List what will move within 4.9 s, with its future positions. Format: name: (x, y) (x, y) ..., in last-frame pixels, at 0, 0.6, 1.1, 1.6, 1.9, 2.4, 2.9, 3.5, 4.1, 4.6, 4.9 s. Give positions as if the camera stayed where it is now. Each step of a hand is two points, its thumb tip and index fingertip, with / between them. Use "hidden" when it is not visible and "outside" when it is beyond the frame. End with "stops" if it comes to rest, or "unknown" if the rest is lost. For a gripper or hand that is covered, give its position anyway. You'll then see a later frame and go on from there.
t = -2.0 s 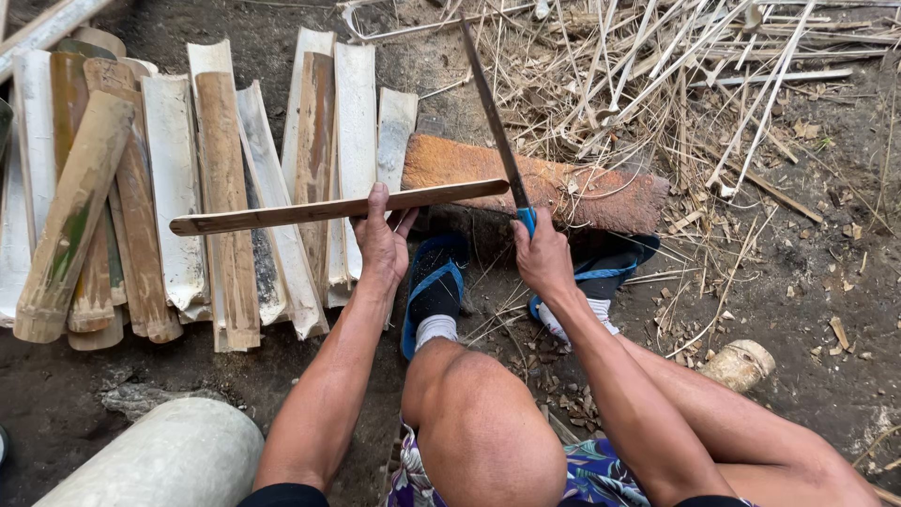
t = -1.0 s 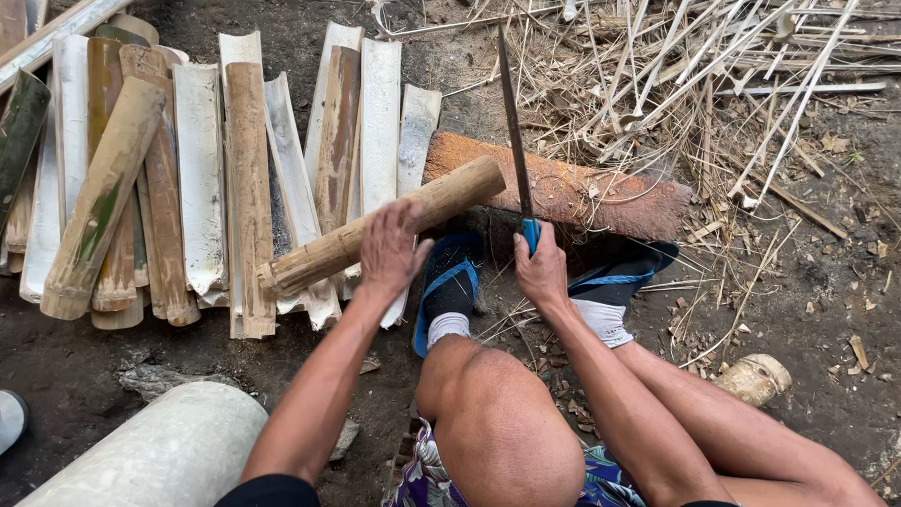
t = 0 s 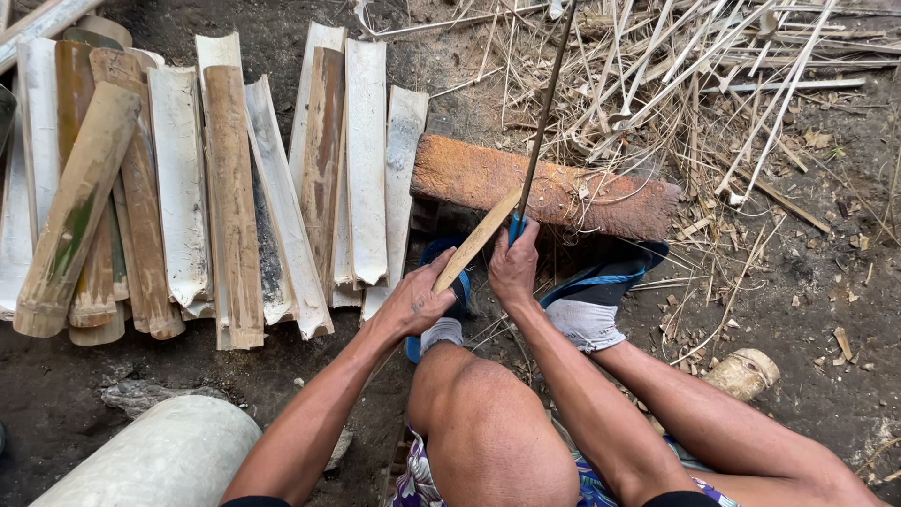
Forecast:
machete with blue handle: (542, 124) (547, 117) (516, 125) (514, 125) (508, 127) (511, 117) (506, 119) (494, 148) (521, 122) (495, 151) (509, 114)
tan split bamboo piece: (434, 287) (429, 287) (421, 298) (404, 291) (403, 291) (421, 294) (417, 302) (397, 279) (423, 292) stops
left hand: (446, 297)/(447, 244) (439, 301)/(444, 239) (428, 303)/(437, 235) (421, 293)/(426, 236) (421, 294)/(427, 236) (427, 302)/(433, 244) (425, 304)/(434, 243) (414, 288)/(426, 236) (430, 285)/(435, 253) (430, 280)/(438, 261) (427, 284)/(427, 256)
right hand: (503, 226)/(518, 217) (511, 224)/(519, 222) (513, 230)/(524, 232) (512, 232)/(526, 239) (510, 231)/(523, 234) (506, 223)/(519, 224) (518, 228)/(529, 230) (507, 245)/(518, 249) (504, 233)/(520, 221) (496, 235)/(510, 227) (505, 237)/(520, 223)

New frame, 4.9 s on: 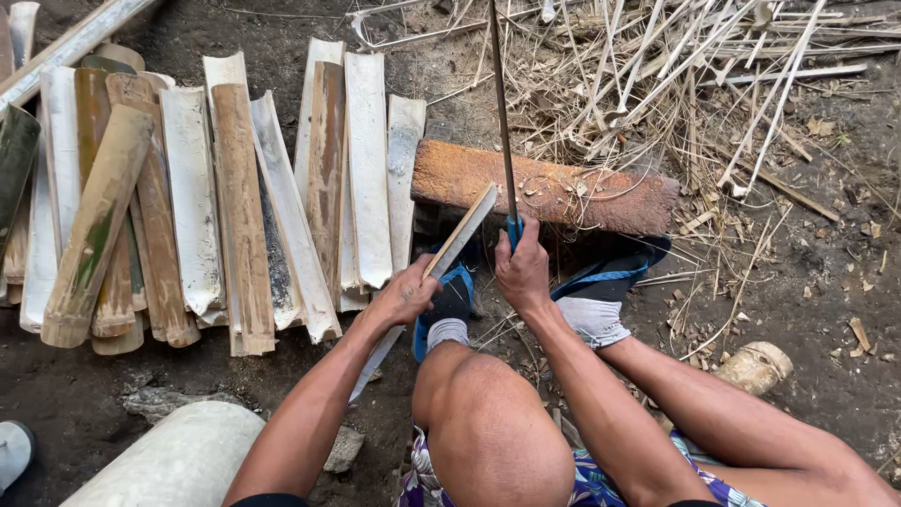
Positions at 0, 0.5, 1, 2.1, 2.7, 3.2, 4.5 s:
machete with blue handle: (503, 120) (507, 160) (376, 210) (238, 240) (267, 203) (494, 141) (712, 174)
tan split bamboo piece: (420, 290) (380, 300) (290, 339) (60, 248) stops
green split bamboo piece with white inside: (191, 203) (191, 203) (191, 203) (191, 203) (142, 183) (296, 143) (597, 224)
left hand: (431, 284)/(432, 258) (419, 300)/(398, 233) (360, 300)/(325, 253) (217, 257)/(166, 258) (203, 290)/(180, 282) (354, 200)/(319, 143) (625, 285)/(644, 193)
right hand: (505, 236)/(519, 223) (524, 263)/(535, 251) (445, 286)/(453, 265) (316, 282)/(323, 257) (361, 277)/(370, 253) (545, 285)/(556, 253) (710, 372)/(729, 349)

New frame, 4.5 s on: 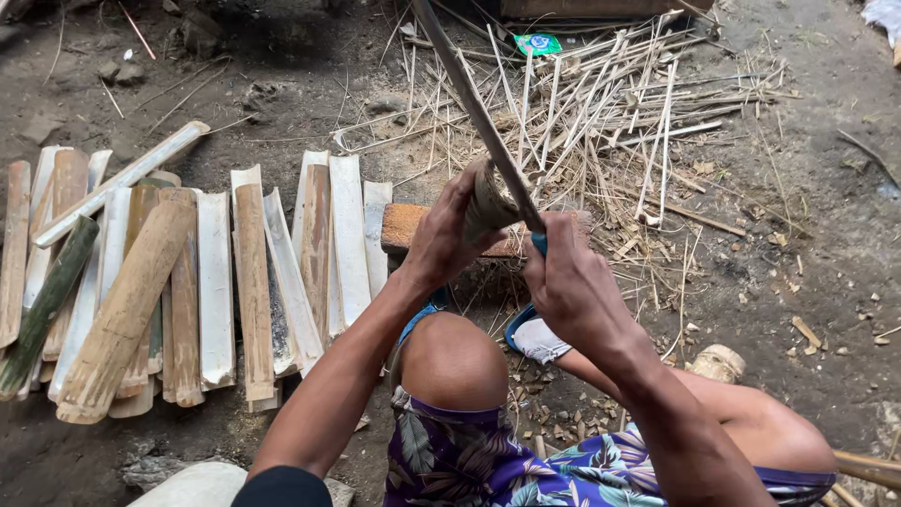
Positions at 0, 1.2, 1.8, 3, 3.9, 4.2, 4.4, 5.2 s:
machete with blue handle: (486, 130) (493, 136) (478, 205) (481, 231) (453, 179) (483, 209) (453, 213) (472, 238)
green split bamboo piece with white inside: (486, 208) (487, 179) (502, 215) (482, 185) (411, 175) (430, 179) (428, 178) (460, 177)
right hand: (538, 257)/(547, 242) (554, 216)/(568, 209) (532, 253)/(539, 244) (487, 266)/(498, 251) (480, 254)/(482, 254) (490, 248)/(496, 243) (482, 277)/(495, 272) (478, 274)/(490, 270)

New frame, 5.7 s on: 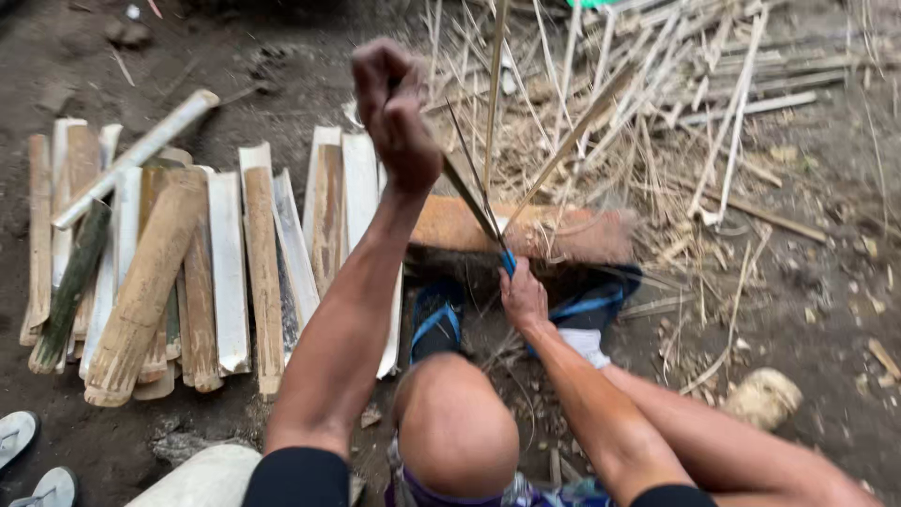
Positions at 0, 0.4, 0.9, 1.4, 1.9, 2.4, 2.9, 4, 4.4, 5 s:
machete with blue handle: (479, 186) (476, 195) (486, 198) (492, 206) (506, 225) (443, 160) (473, 197) (506, 217) (447, 133) (461, 144)
green split bamboo piece with white inside: (453, 172) (446, 183) (451, 175) (454, 170) (401, 202) (419, 220) (406, 216) (410, 221) (431, 201) (428, 190)
left hand: (422, 89)/(425, 78) (435, 166)/(419, 117) (425, 110)/(404, 53) (423, 113)/(420, 73) (355, 154)/(356, 129) (412, 178)/(413, 154) (373, 181)/(392, 156) (369, 174)/(367, 140) (452, 173)/(407, 163) (441, 158)/(394, 152)
right hand: (502, 266)/(514, 259) (495, 261)/(510, 255) (498, 249)/(514, 242) (505, 245)/(518, 243) (525, 295)/(537, 289) (490, 286)/(502, 268) (499, 281)/(511, 265) (520, 284)/(535, 274) (496, 281)/(507, 260) (495, 268)/(505, 254)

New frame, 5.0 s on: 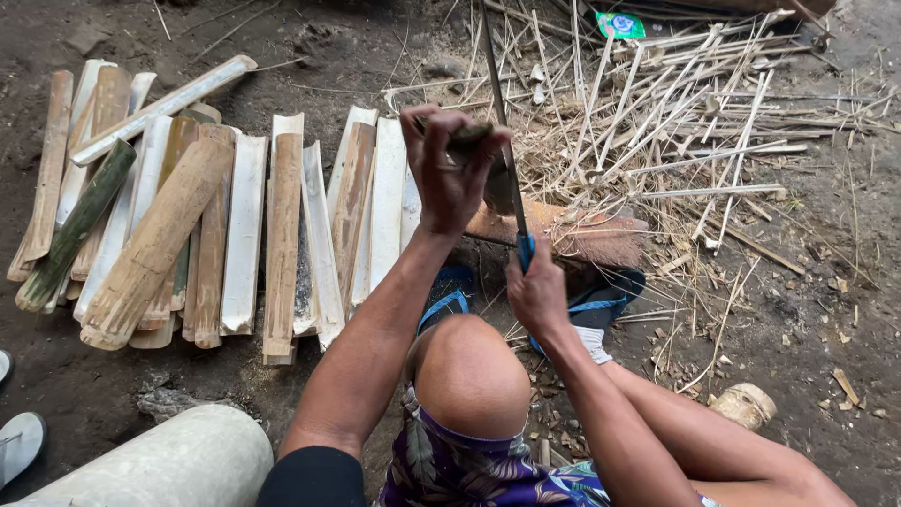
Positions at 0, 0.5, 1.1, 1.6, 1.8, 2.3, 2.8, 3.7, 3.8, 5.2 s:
machete with blue handle: (505, 144) (492, 146) (514, 163) (531, 213) (531, 219) (538, 231) (538, 231) (485, 164) (515, 207) (512, 154)
green split bamboo piece with white inside: (490, 169) (479, 170) (483, 159) (466, 162) (444, 143) (478, 93) (471, 162) (461, 177) (459, 176) (479, 146)
left hand: (508, 141)/(465, 130) (491, 144)/(449, 134) (495, 128)/(453, 115) (453, 136)/(397, 112) (467, 163)/(442, 139) (473, 142)/(473, 128) (488, 165)/(487, 163) (418, 149)/(443, 128) (413, 151)/(439, 130) (509, 126)/(422, 84)
right hand: (521, 264)/(531, 252) (516, 276)/(526, 266) (521, 262)/(532, 256) (527, 272)/(540, 265) (537, 289)/(548, 284) (536, 302)/(545, 299) (535, 298)/(544, 299) (505, 268)/(517, 256) (513, 261)/(525, 253) (514, 256)/(527, 249)

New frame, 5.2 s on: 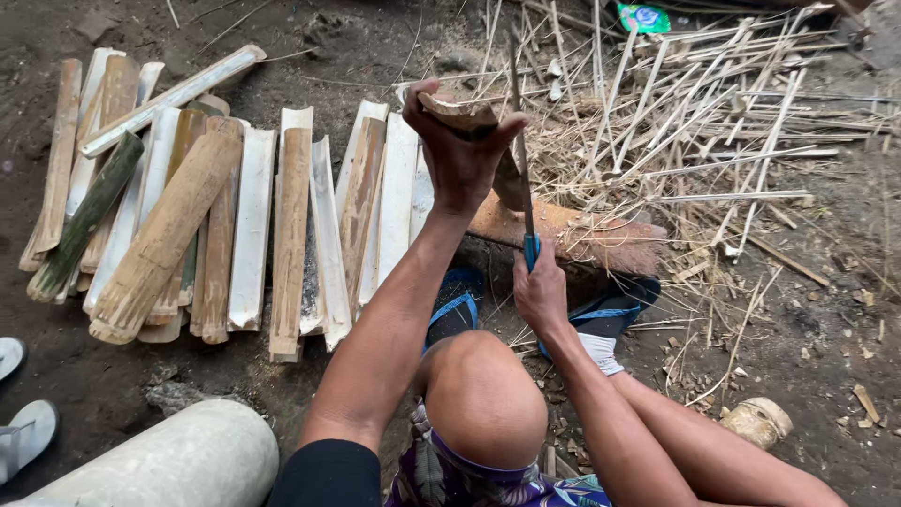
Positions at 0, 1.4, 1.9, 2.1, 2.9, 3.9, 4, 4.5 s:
machete with blue handle: (522, 155) (543, 223) (496, 170) (485, 174) (492, 194) (478, 178) (494, 168) (522, 201)
green split bamboo piece with white inside: (490, 152) (430, 272) (428, 300) (428, 302) (427, 295) (376, 211) (375, 210) (424, 255)
left hand: (523, 131)/(432, 85) (464, 233)/(459, 216) (461, 229)/(473, 240) (464, 228)/(474, 240) (463, 230)/(470, 239) (443, 212)/(437, 216) (447, 211)/(442, 214) (436, 254)/(447, 244)
right hand: (522, 260)/(535, 253) (540, 286)/(553, 277) (506, 244)/(518, 230) (504, 245)/(514, 236) (507, 247)/(518, 243) (506, 255)/(516, 244) (507, 255)/(520, 244) (522, 270)/(532, 265)

